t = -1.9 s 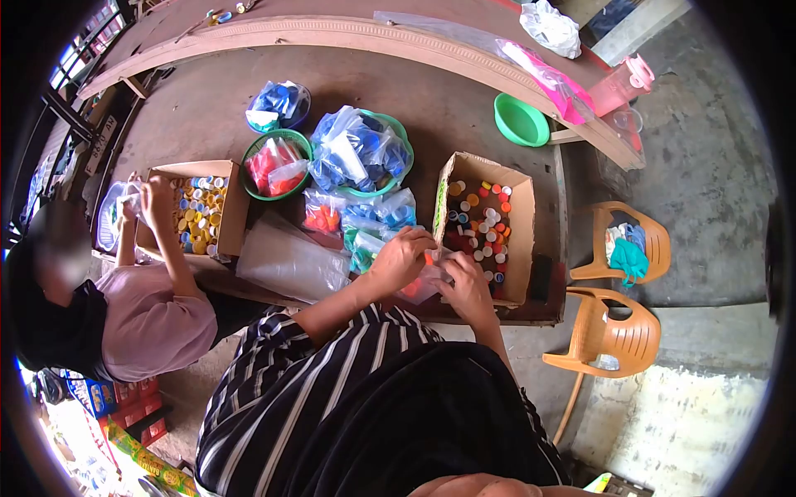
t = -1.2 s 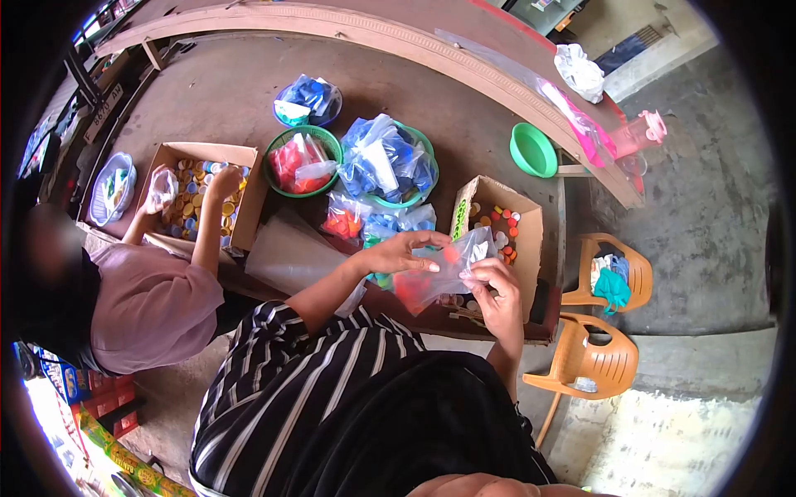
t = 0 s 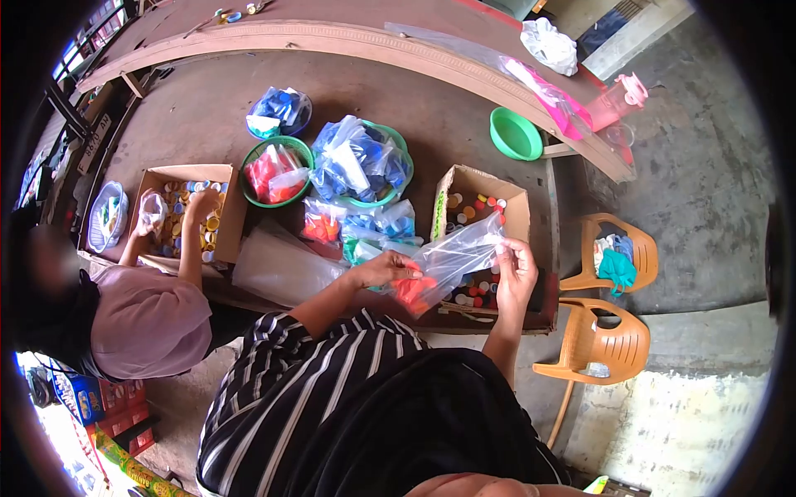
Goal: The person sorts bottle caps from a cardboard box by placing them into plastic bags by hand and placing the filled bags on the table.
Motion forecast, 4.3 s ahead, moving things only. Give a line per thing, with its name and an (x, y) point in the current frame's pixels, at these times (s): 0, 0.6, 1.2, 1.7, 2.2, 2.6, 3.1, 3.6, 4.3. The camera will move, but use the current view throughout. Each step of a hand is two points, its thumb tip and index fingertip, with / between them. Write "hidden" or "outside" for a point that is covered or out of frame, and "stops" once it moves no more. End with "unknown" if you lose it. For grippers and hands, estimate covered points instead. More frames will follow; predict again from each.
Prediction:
clear bag of orange caps: (445, 263) (489, 268) (457, 268) (443, 289) (456, 289) (457, 289) (457, 289) (462, 286) (462, 283)
left hand: (419, 274)/(421, 278) (465, 295)/(470, 271) (413, 257)/(410, 245) (426, 283)/(425, 270) (434, 285)/(443, 277) (442, 289)/(451, 271) (436, 290)/(449, 272) (442, 287)/(454, 269) (445, 280)/(455, 264)
right hand: (502, 247)/(502, 243) (529, 258)/(528, 253) (503, 274)/(505, 266) (487, 267)/(484, 265) (484, 279)/(485, 277) (479, 277)/(479, 268) (471, 282)/(475, 278) (495, 271)/(499, 268) (498, 241)/(495, 235)

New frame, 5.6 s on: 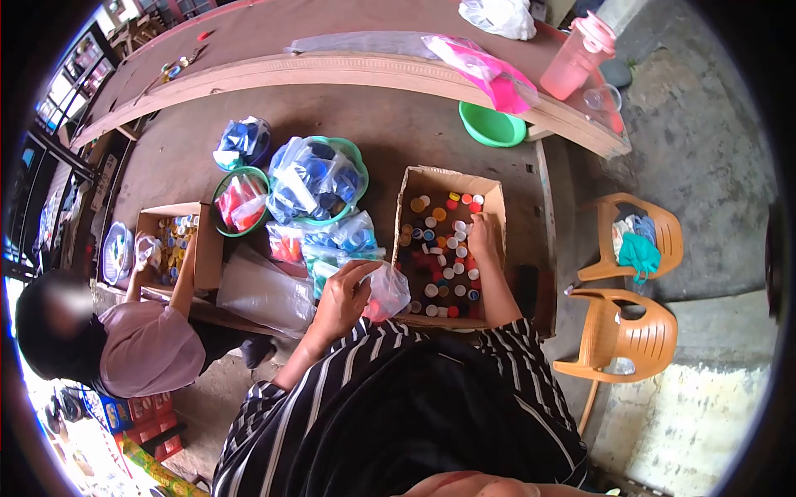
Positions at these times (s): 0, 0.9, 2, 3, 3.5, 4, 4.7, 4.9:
left hand: (364, 283)/(377, 264) (396, 285)/(401, 266) (374, 296)/(376, 276) (361, 288)/(363, 269) (364, 291)/(365, 273) (365, 286)/(367, 268) (361, 287)/(363, 272) (355, 287)/(358, 272)
right hand: (473, 223)/(473, 216) (471, 245)/(472, 239) (398, 296)/(397, 276) (464, 241)/(461, 231) (451, 233)/(450, 229) (441, 240)/(444, 239) (401, 296)/(395, 289) (395, 301)/(392, 287)

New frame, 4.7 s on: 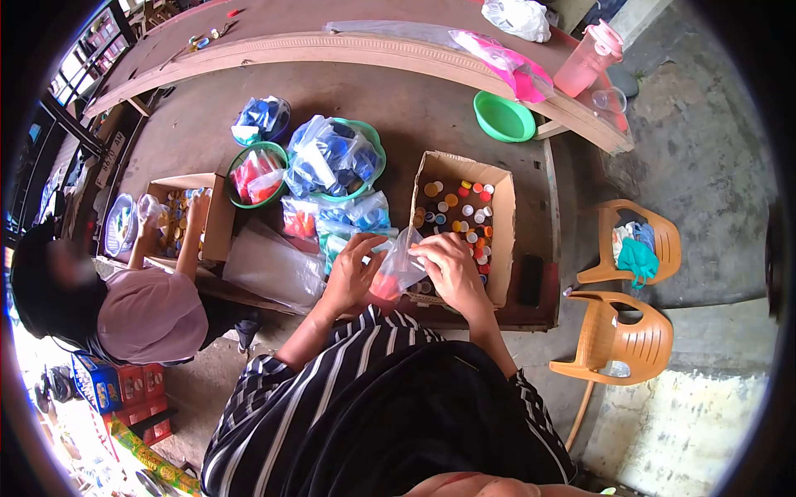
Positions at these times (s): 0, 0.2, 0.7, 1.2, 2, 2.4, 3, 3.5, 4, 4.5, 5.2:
clear bag of orange caps: (396, 270) (392, 268) (368, 264) (346, 251) (357, 270) (361, 308) (358, 321) (357, 319) (358, 314) (358, 310) (359, 307)
left hand: (382, 253)/(384, 239) (375, 254)/(378, 240) (365, 305)/(373, 244) (327, 281)/(333, 276) (337, 284)/(343, 277) (334, 301)/(341, 296) (339, 339)/(340, 342) (339, 337)/(329, 329) (351, 346)/(350, 335) (341, 320)/(335, 314) (350, 306)/(345, 305)
right hand: (422, 262)/(417, 255) (415, 268)/(413, 253) (369, 279)/(372, 277) (380, 230)/(423, 193) (366, 295)/(363, 287) (369, 314)/(370, 305) (377, 336)/(381, 342) (364, 361)/(352, 335) (370, 342)/(361, 330) (371, 325)/(378, 315) (370, 309)/(377, 304)

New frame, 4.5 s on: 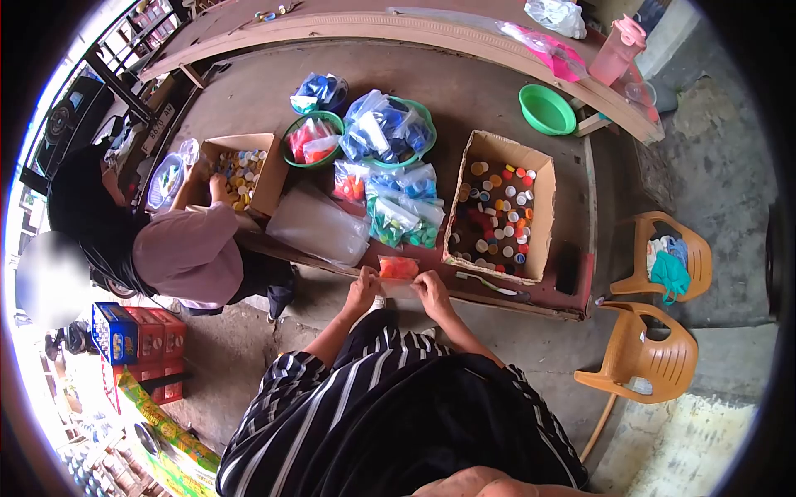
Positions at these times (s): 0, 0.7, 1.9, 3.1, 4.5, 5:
clear bag of orange caps: (398, 271) (400, 270) (394, 252) (348, 180) (312, 139) (322, 138)
left hand: (379, 280)/(375, 273) (391, 266)/(385, 265) (383, 260)/(384, 249) (360, 196)/(357, 172) (299, 130)/(295, 135) (319, 124)/(316, 117)
right hand: (409, 288)/(417, 278) (410, 271)/(417, 269) (427, 261)/(427, 267) (419, 264)/(423, 269) (418, 262)/(423, 268) unknown

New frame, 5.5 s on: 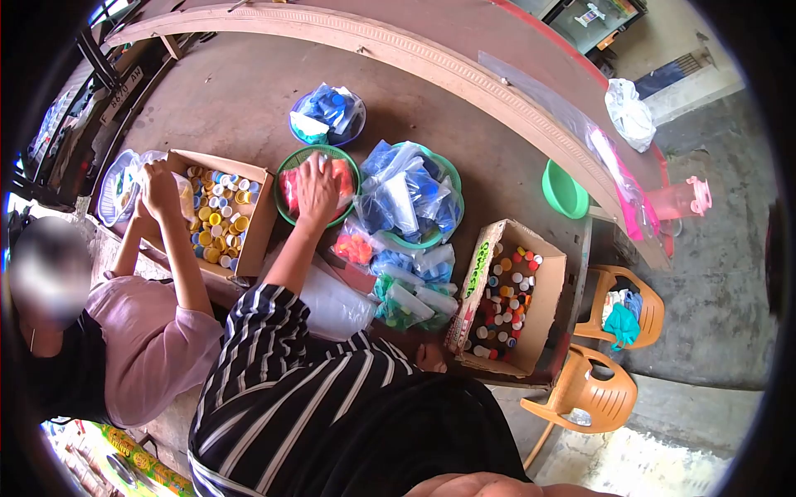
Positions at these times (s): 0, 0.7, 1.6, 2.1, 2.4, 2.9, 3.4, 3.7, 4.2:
folded bag of orange caps: (353, 246) (356, 254) (321, 185) (330, 187) (328, 185) (320, 187) stops
clear plastic bag: hidden hidden hidden hidden hidden (319, 298) (314, 299) (350, 327) (447, 347)
left hand: (339, 174)/(329, 156) (352, 267)/(357, 247) (306, 199)/(306, 179) (328, 169)/(319, 169) (326, 171)/(314, 156) (357, 286)/(354, 278) (345, 321)/(341, 317) (390, 328)/(387, 326) (481, 364)/(467, 354)

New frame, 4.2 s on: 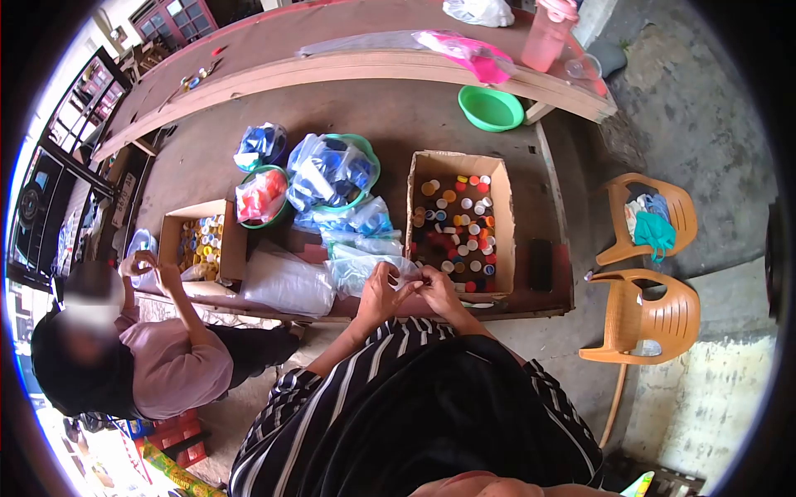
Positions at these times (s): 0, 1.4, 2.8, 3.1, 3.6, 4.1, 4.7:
clear plastic bag: (371, 272) (383, 249) (401, 256) (398, 257) (401, 253) (390, 248) (403, 256)
left hand: (413, 280)/(394, 274) (386, 258)/(388, 247) (404, 265)/(403, 238) (395, 274)/(392, 245) (396, 269)/(395, 241) (371, 258)/(371, 228) (392, 267)/(398, 236)
right hand: (409, 281)/(410, 276) (446, 259)/(440, 249) (422, 261)/(414, 253) (449, 224)/(451, 225) (457, 225)/(458, 222) (438, 226)/(439, 223) (411, 262)/(405, 250)

